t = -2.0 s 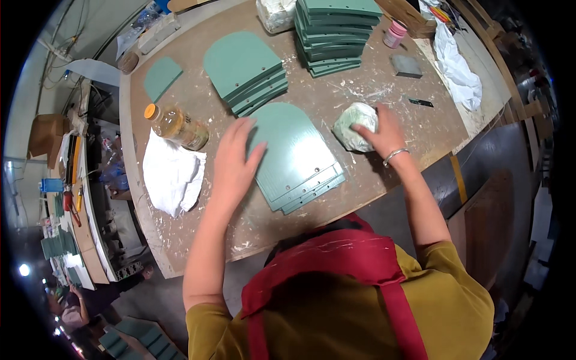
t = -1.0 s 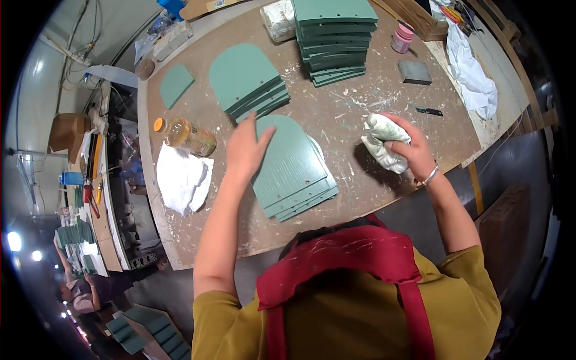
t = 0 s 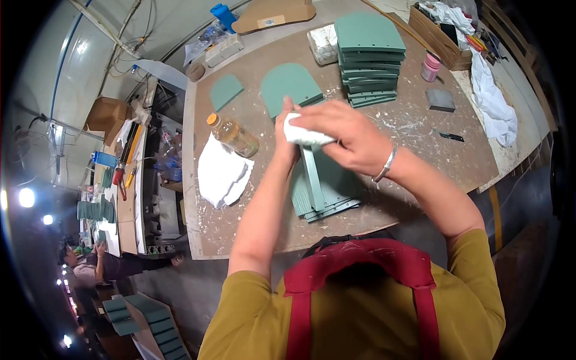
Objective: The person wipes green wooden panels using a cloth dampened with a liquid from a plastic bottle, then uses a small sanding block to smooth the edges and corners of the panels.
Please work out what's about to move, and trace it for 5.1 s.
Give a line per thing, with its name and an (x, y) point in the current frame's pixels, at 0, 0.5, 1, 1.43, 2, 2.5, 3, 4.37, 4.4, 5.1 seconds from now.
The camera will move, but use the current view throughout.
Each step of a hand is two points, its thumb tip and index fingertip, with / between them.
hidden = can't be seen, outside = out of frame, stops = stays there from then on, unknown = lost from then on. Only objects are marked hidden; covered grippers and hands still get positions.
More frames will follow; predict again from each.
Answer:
stained wadded wiping cloth: (306, 131) (394, 188) (399, 176) (392, 174) (385, 130) (287, 156) (314, 131) (350, 141) stops
green arched wooden panel: (311, 175) (281, 98) (279, 83) (289, 83) (284, 80) stops
left hand: (281, 98)/(302, 112) (252, 53)/(256, 70) (259, 43)/(256, 58) (275, 62)/(263, 60) (362, 210)/(361, 181) (366, 197)/(362, 169) (361, 196)/(357, 167) (310, 104)/(314, 93) (310, 104)/(314, 94) (311, 96)/(308, 82)
right hand: (329, 141)/(296, 122) (403, 192)/(387, 173) (404, 178)/(397, 156) (399, 169)/(391, 152) (390, 118)/(387, 106) (291, 156)/(289, 156) (315, 131)/(314, 127) (355, 139)/(354, 132) stops

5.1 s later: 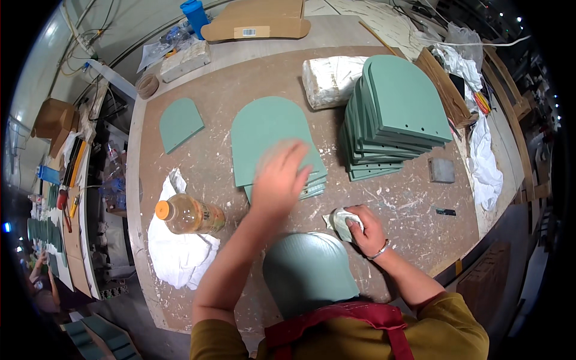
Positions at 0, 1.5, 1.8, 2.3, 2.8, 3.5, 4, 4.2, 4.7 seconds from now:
stained wadded wiping cloth: (343, 224) (323, 152) (340, 226) (350, 239) (146, 172) (305, 253) (320, 268) (319, 275) (311, 272)
plastic bottle with orange cap: (192, 215) (192, 215) (192, 215) (192, 215) (187, 216) (267, 242) (229, 279) (221, 291) (229, 284)
left hand: (309, 174)/(309, 153) (301, 160)/(305, 139) (301, 160)/(306, 139) (189, 255)/(192, 255) (206, 226)/(172, 205) (266, 247)/(250, 218) (240, 273)/(268, 249) (227, 281)/(249, 260) (231, 277)/(252, 256)
right hand: (349, 222)/(348, 212) (338, 160)/(331, 147) (352, 228)/(338, 221) (353, 221)/(346, 210) (178, 196)/(146, 175) (319, 269)/(305, 244) (337, 263)/(321, 240) (337, 269)/(319, 246) (326, 264)/(311, 243)

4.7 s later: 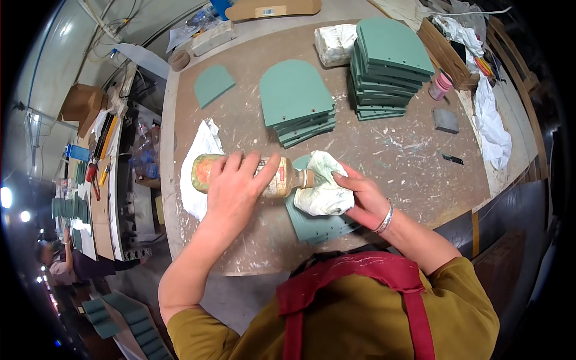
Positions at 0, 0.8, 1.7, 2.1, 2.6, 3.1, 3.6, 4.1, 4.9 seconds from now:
stained wadded wiping cloth: (323, 185) (379, 122) (385, 143) (401, 148) (371, 150) (403, 163) (331, 193) (344, 208) (353, 225)
green arched wooden panel: (317, 209) (317, 209) (312, 182) (338, 190) (331, 187) (341, 176) (311, 200) (281, 206) (289, 203)
plastic bottle with orange cap: (250, 175) (234, 118) (238, 119) stops
left hand: (253, 180)/(272, 157) (246, 115)/(225, 110) (302, 209)/(286, 186) (319, 207)/(315, 195) (315, 198)/(306, 192) (299, 199)/(290, 192) (317, 209)/(313, 190) (228, 200)/(235, 183) (249, 174)/(261, 168)
right hand: (335, 174)/(322, 160) (399, 117)/(384, 111) (405, 132)/(391, 121) (421, 136)/(409, 123) (378, 161)/(373, 145) (402, 168)/(401, 142) (347, 209)/(332, 189) (348, 218)/(340, 193) (356, 230)/(339, 221)

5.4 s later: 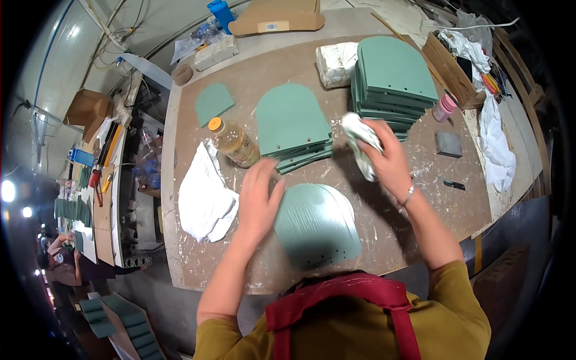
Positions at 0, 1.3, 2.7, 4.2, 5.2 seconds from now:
stained wadded wiping cloth: (360, 142) (344, 132) (248, 126) (376, 197) (372, 207)
left hand: (283, 183)/(274, 163) (301, 149)/(292, 121) (316, 150)/(321, 134) (316, 141)/(320, 124) (244, 208)/(237, 195)
right hand: (362, 142)/(362, 122) (354, 138)/(350, 123) (278, 130)/(259, 134) (379, 191)/(378, 179) (375, 192)/(370, 190)

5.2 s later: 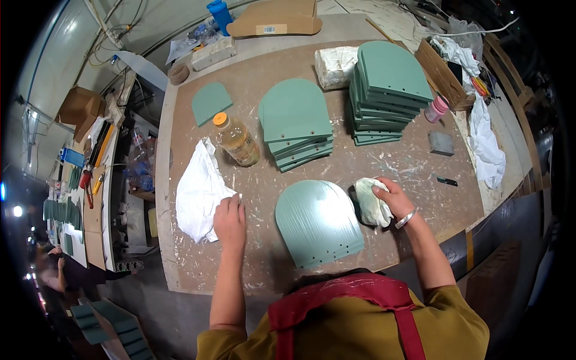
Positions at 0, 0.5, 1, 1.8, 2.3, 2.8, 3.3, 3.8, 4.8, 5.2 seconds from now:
large white cloth: (203, 192) (199, 186) (194, 195) (185, 204) (187, 194) stops
small square green-stained scraper: hidden hidden hidden (209, 213) (214, 208) (195, 214) (201, 201) (180, 189) (195, 184) (190, 191)
small putty stick: hidden hidden hidden (184, 199) (184, 199) (184, 199) (190, 195) (177, 187) (176, 191) (181, 194)
left hand: (242, 207)/(236, 193) (203, 203)/(203, 198) (152, 203)/(156, 203) (164, 219)/(166, 215) (141, 215)/(138, 204) (182, 200)/(179, 201) (190, 191)/(187, 194) (171, 180)/(171, 185) (173, 185)/(171, 190) (181, 189)/(178, 189)
right hand: (373, 188)/(368, 187) (389, 182)/(392, 168) (238, 187)/(230, 164) (206, 185)/(205, 179) (220, 217)/(232, 198) (222, 203)/(211, 207) (220, 204)/(217, 188) (208, 178)/(191, 174) (209, 175)/(211, 173) (203, 188)/(209, 183)

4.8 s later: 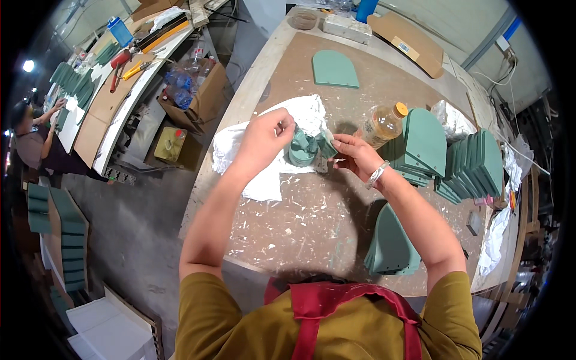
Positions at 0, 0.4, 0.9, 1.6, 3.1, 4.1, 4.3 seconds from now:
small square green-stained scraper: (326, 144) (314, 147) (325, 151) (416, 189) (459, 177) (458, 184) (460, 175)
small putty stick: (299, 137) (305, 145) (305, 146) hidden (334, 153) stops
left hand: (291, 128)/(284, 131) (301, 138)/(297, 136) (299, 141)/(296, 138) (309, 147)/(308, 133) (420, 163)/(428, 156) stops
right hand: (335, 142)/(326, 139) (318, 151)/(318, 148) (331, 145)/(323, 148) (423, 191)/(400, 184) (451, 188)/(455, 173) (451, 196)/(455, 181) (451, 189)/(456, 174)

